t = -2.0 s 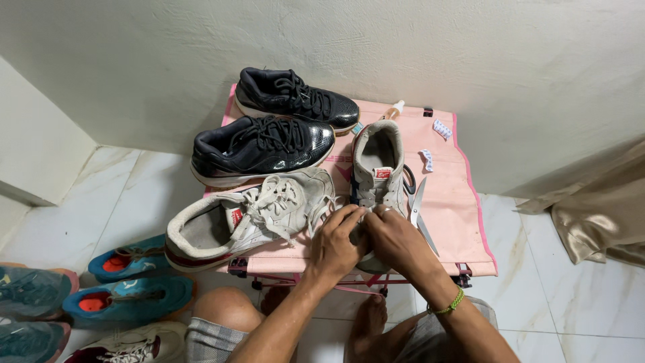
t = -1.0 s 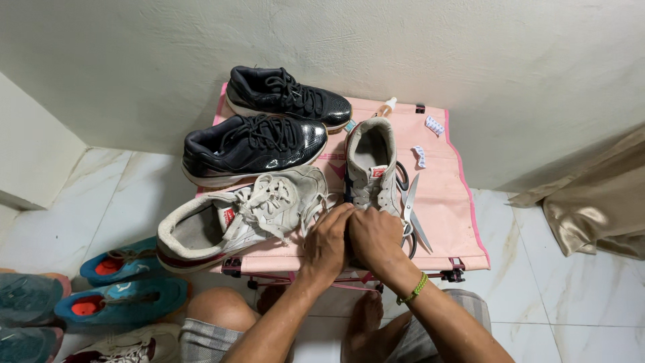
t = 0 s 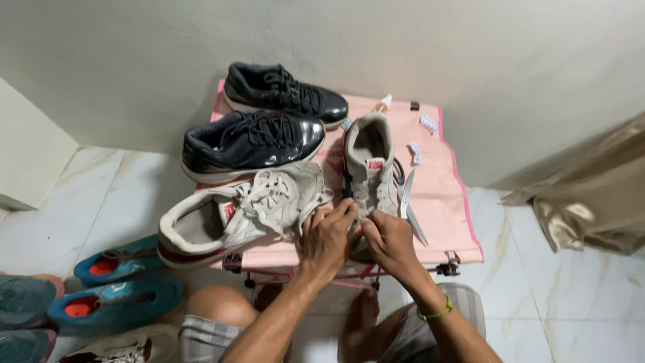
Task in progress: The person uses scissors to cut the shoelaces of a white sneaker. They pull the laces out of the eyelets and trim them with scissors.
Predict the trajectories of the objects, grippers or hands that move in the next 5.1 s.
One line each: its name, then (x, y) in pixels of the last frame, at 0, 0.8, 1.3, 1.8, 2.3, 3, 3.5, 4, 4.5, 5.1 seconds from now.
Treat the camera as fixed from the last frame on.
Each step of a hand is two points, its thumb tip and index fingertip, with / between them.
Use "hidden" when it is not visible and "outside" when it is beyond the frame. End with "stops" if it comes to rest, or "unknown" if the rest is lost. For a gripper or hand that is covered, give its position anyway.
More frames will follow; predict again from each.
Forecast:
white shoelace: (363, 207) (367, 233) (364, 216) (351, 230) (352, 220) (351, 223) (348, 223) (361, 220) (357, 219) (354, 222)
left hand: (363, 220)/(357, 207) (341, 208)/(342, 208) (365, 216)/(355, 210) (355, 213)/(342, 217) (354, 211)/(346, 216) (349, 202)/(347, 211) (331, 199)/(340, 228) (362, 221)/(356, 207) (354, 212)/(347, 211) (349, 215)/(342, 216)
right hand: (366, 221)/(370, 231) (416, 227)/(426, 239) (380, 224)/(377, 215) (357, 227)/(355, 195) (350, 226)/(352, 207) (348, 227)/(354, 207) (352, 217)/(356, 212) (377, 215)/(373, 218) (362, 220)/(366, 206) (365, 211)/(370, 222)

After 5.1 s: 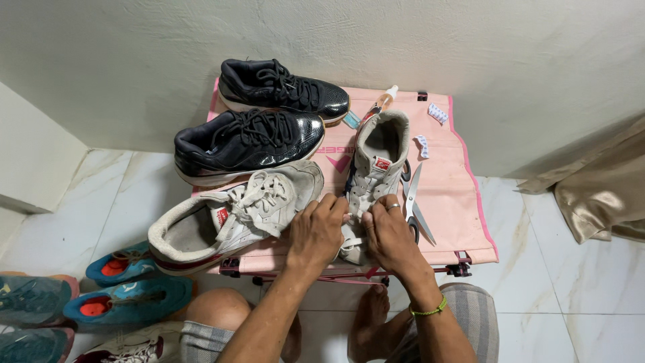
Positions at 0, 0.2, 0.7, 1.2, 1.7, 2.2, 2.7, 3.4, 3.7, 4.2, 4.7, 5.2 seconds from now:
white shoelace: (355, 222) (358, 219) (352, 221) (349, 228) (366, 220) (360, 226) (362, 220) (336, 220) (341, 223) (355, 223) stops
left hand: (349, 215)/(342, 216) (348, 211)/(341, 213) (340, 218)/(336, 221) (335, 220)/(333, 226) (354, 217)/(359, 205) (333, 210)/(331, 207) (320, 211)/(333, 204) (298, 193)/(301, 185) (308, 203)/(320, 171) (355, 219)/(344, 222) (346, 220)/(343, 219) (347, 212)/(344, 216)
right hand: (366, 211)/(372, 221) (375, 205)/(378, 224) (365, 211)/(370, 214) (357, 222)/(356, 204) (394, 197)/(382, 192) (388, 200)/(385, 227) (403, 211)/(410, 190) (350, 236)/(354, 205) (348, 233)/(359, 199) (377, 222)/(371, 217) (361, 223)/(365, 217) (369, 206)/(376, 233)

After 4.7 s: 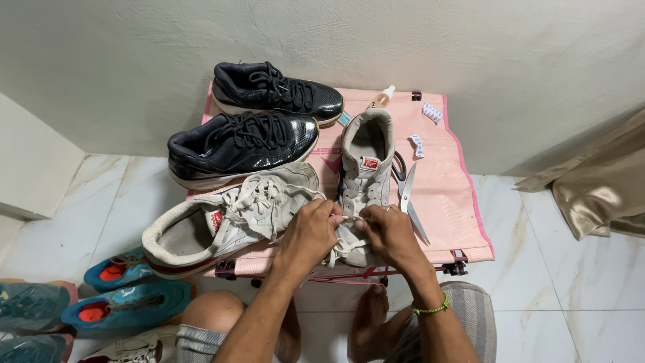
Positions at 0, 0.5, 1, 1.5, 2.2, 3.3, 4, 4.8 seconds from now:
white shoelace: (348, 224) (350, 223) (349, 223) (350, 222) (353, 223) (337, 214) (347, 216) (346, 215)
left hand: (341, 220)/(338, 220) (342, 212)/(339, 216) (344, 215)/(339, 221) (341, 205)/(333, 206) (337, 213)/(335, 215) (307, 183)/(295, 167) (339, 198)/(330, 205) (331, 201)/(329, 207)
right hand: (356, 223)/(361, 217) (364, 206)/(372, 233) (361, 210)/(361, 217) (361, 228)/(360, 212) (371, 208)/(369, 229) (366, 213)/(372, 232) (366, 214)/(364, 226) (360, 219)/(361, 225)

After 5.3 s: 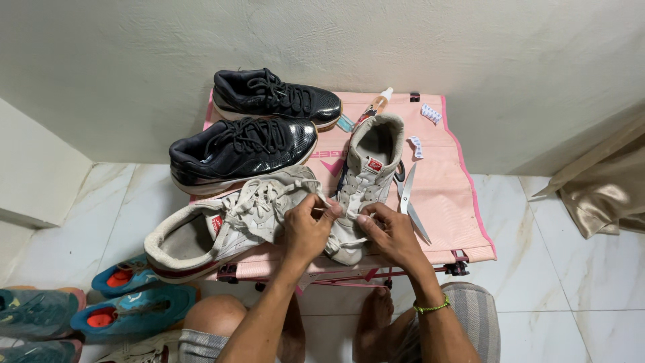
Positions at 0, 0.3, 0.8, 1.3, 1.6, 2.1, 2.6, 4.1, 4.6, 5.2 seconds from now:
white shoelace: (346, 219) (343, 217) (347, 215) (339, 224) (337, 222) (340, 225) (365, 206) (358, 212) (351, 213) (350, 211)
left hand: (341, 207)/(332, 207) (312, 190)/(312, 199) (351, 217)/(341, 204) (331, 206)/(329, 207) (324, 191)/(307, 187) (337, 214)/(328, 197) (339, 215)/(330, 197) (340, 217)/(334, 219) (328, 209)/(327, 212) (345, 217)/(326, 233)
right hand: (360, 218)/(360, 218) (367, 213)/(363, 223) (349, 233)/(358, 211) (344, 230)/(348, 216) (358, 220)/(355, 217) (347, 255)/(345, 227) (399, 198)/(415, 189) (362, 217)/(364, 226) (362, 220)/(363, 215) (354, 223)/(364, 215)

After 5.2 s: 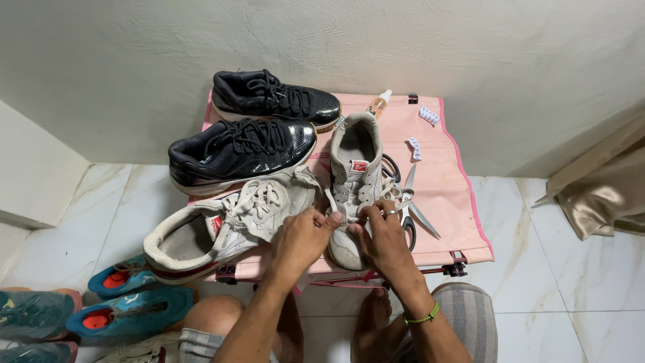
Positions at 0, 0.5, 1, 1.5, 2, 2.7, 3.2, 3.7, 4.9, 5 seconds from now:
white shoelace: (349, 214) (340, 220) (346, 218) (339, 220) (344, 220) (343, 215) (360, 212) (361, 212) (333, 215) (351, 216)
left hand: (344, 219)/(325, 236) (305, 206)/(316, 215) (338, 211)/(333, 215) (307, 206)/(317, 207) (333, 221)/(329, 209) (323, 200)/(304, 183) (347, 213)/(317, 188) (346, 217)/(311, 187) (317, 210)/(315, 207) (350, 230)/(347, 221)
right hand: (353, 225)/(362, 217) (357, 228)/(361, 222) (367, 225)/(360, 212) (360, 225)/(359, 213) (351, 227)/(360, 215) (359, 224)/(365, 212) (388, 208)/(384, 192) (382, 210)/(393, 196) (353, 232)/(363, 222) (356, 232)/(364, 220)

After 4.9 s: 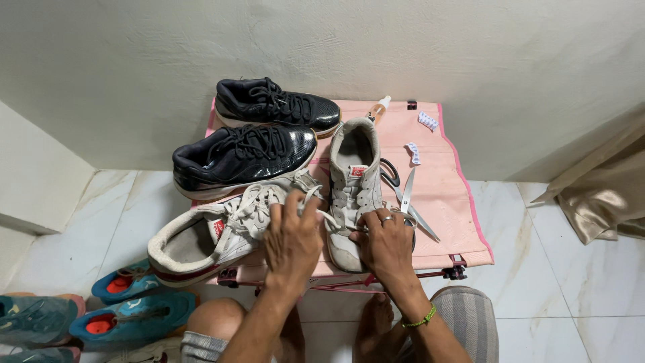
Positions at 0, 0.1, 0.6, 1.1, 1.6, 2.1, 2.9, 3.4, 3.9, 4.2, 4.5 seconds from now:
white shoelace: (334, 218) (351, 218) (377, 212) (373, 207) (381, 216) (370, 218) (328, 219) (355, 221) (347, 223) (345, 224) (354, 218)
left hand: (317, 212)/(316, 209) (350, 232)/(347, 224) (354, 238)/(355, 219) (315, 210)/(310, 203) (309, 195)/(318, 180) (325, 216)/(340, 211) (267, 200)/(268, 209) (341, 234)/(342, 213) (337, 229)/(329, 236) (314, 212)/(316, 224) (344, 220)/(333, 199)
right hand: (353, 235)/(363, 225) (356, 234)/(364, 223) (411, 204)/(407, 197) (422, 199)/(416, 196) (393, 226)/(385, 189) (350, 236)/(345, 216) (343, 233)/(347, 225) (353, 227)/(360, 222) (343, 236)/(356, 212) (353, 234)/(358, 216) (363, 223)/(361, 215)

